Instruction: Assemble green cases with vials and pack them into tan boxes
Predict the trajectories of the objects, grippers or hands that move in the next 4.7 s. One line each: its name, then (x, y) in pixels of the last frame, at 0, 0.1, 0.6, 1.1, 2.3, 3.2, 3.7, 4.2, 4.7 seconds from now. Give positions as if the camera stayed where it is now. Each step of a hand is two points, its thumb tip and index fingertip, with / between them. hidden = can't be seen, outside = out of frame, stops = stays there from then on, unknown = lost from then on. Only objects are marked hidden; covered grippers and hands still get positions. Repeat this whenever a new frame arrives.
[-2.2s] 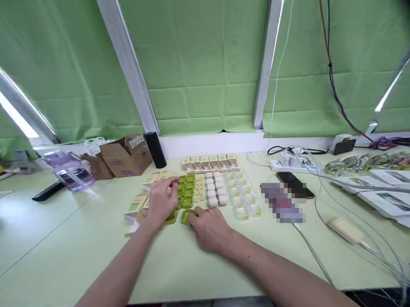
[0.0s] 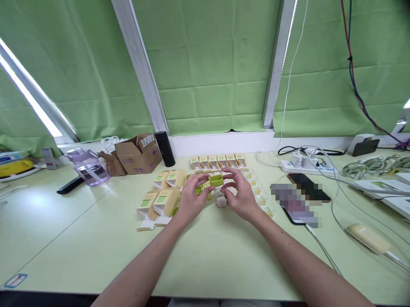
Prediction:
green plastic case: (216, 181) (216, 180) (216, 180) (215, 182) (217, 183) (211, 180) (205, 176) (201, 173) (201, 173)
left hand: (212, 186)/(210, 177) (211, 185)/(208, 177) (212, 180)/(209, 183) (210, 178)/(210, 188) (209, 180)/(210, 185) (213, 188)/(211, 173) (204, 180)/(202, 168) (199, 176)/(200, 171) (199, 177)/(199, 171)
right hand: (225, 189)/(223, 172) (225, 189)/(223, 172) (222, 191)/(219, 175) (222, 191)/(219, 174) (218, 190)/(221, 177) (223, 182)/(223, 177) (228, 195)/(221, 190) (225, 203)/(221, 200) (221, 205)/(220, 200)

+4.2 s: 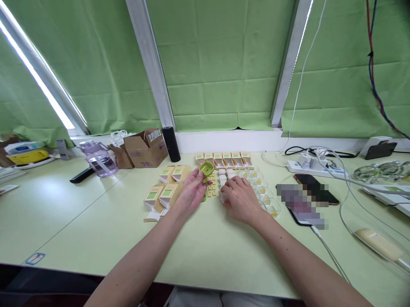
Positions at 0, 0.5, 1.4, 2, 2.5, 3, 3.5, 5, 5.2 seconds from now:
green plastic case: (207, 169) (207, 169) (205, 168) (214, 173) (216, 175) (217, 176) (219, 177) stops
small yellow insert: hidden hidden (216, 185) (228, 175) (227, 173) (223, 176) (221, 177) hidden hidden
left hand: (204, 172)/(205, 167) (205, 172)/(205, 166) (204, 171)/(203, 163) (216, 179)/(212, 167) (218, 180)/(213, 168) (220, 182)/(214, 168) (223, 186)/(217, 171) stops
right hand: (229, 199)/(225, 196) (226, 201)/(225, 196) (220, 186)/(215, 188) (230, 173)/(231, 174) (229, 173)/(230, 172) (226, 179)/(223, 176) (227, 179)/(223, 177) (226, 188)/(219, 171) (227, 187)/(220, 173)

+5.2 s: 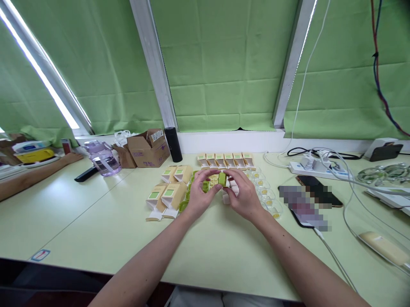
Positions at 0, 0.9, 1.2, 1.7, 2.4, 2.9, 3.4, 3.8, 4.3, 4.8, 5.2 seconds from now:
left hand: (222, 185)/(218, 172) (221, 181)/(218, 183) (220, 181)/(217, 183) (220, 180)/(216, 182) (217, 178)/(215, 181) (221, 189)/(219, 173) (219, 188)/(220, 175) (219, 187)/(219, 174) stops
right hand: (229, 187)/(222, 173) (231, 188)/(222, 175) (230, 187)/(223, 174) (231, 186)/(224, 175) (231, 186)/(224, 173) (228, 187)/(221, 174) (227, 188)/(217, 181) (227, 188)/(217, 182) (227, 188)/(215, 183) (227, 188)/(215, 179) (228, 182)/(227, 169)

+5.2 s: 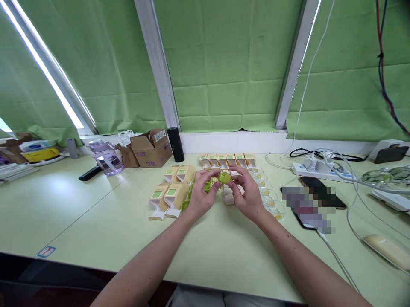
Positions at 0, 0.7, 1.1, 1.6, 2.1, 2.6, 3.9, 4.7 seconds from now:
green plastic case: (225, 177) (223, 178) (227, 177) (226, 180) (216, 175) (213, 175) (213, 175) (219, 179)
white rounded vial: (229, 200) (229, 200) (229, 200) (229, 200) (229, 200) (228, 200) (235, 178) (230, 178)
left hand: (220, 182)/(220, 172) (216, 178)/(217, 176) (221, 182)/(219, 170) (227, 189)/(224, 169) (219, 182)/(214, 168) (219, 184)/(210, 169) (219, 183)/(210, 169) (219, 187)/(217, 172)
right hand: (230, 182)/(229, 169) (226, 189)/(224, 172) (228, 184)/(226, 168) (227, 186)/(227, 166) (238, 184)/(231, 178) (232, 201)/(229, 197) (233, 182)/(235, 173) (228, 178)/(230, 174)

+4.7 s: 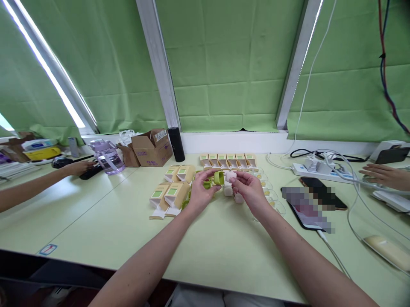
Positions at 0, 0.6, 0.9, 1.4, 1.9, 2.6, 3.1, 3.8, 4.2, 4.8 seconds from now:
white rounded vial: (231, 177) (229, 181) (229, 181) (229, 181) (225, 179) (225, 182) stops
left hand: (219, 187)/(218, 171) (223, 190)/(221, 174) (225, 190)/(221, 175) (227, 189)/(223, 174) (220, 180)/(224, 181) (224, 183)/(226, 171) (223, 183)/(223, 177) (224, 182)/(221, 177) (227, 185)/(223, 176) (228, 183)/(225, 176)
right hand: (229, 178)/(230, 174) (225, 180)/(226, 180) (226, 179)/(225, 181) (226, 178)/(227, 183) (225, 186)/(226, 171) (228, 187)/(221, 176) stops

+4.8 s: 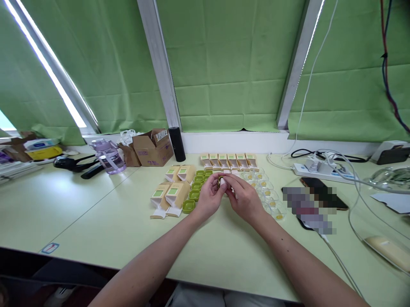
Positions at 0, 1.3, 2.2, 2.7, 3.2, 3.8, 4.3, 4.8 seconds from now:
green plastic case: (220, 181) (228, 180) (218, 174) (211, 171) stops
white rounded vial: (224, 182) hidden (224, 178) (217, 172) (216, 171) (212, 170) (213, 170) (214, 172)
clear cap with yellow sticker: hidden hidden hidden (262, 211) (241, 195) (224, 179) stops
left hand: (229, 183)/(226, 176) (221, 187)/(228, 175) (223, 177)/(221, 176) (212, 172)/(213, 176) (211, 171)/(212, 175) (207, 169)/(210, 175) (208, 170)/(211, 175) (210, 171)/(211, 175)
right hand: (229, 187)/(221, 177) (231, 174)/(230, 177) (240, 170)/(237, 174) (261, 213)/(259, 208) (246, 203)/(243, 204) (229, 175)/(224, 177) (227, 180)/(230, 173) (220, 183)/(225, 174)

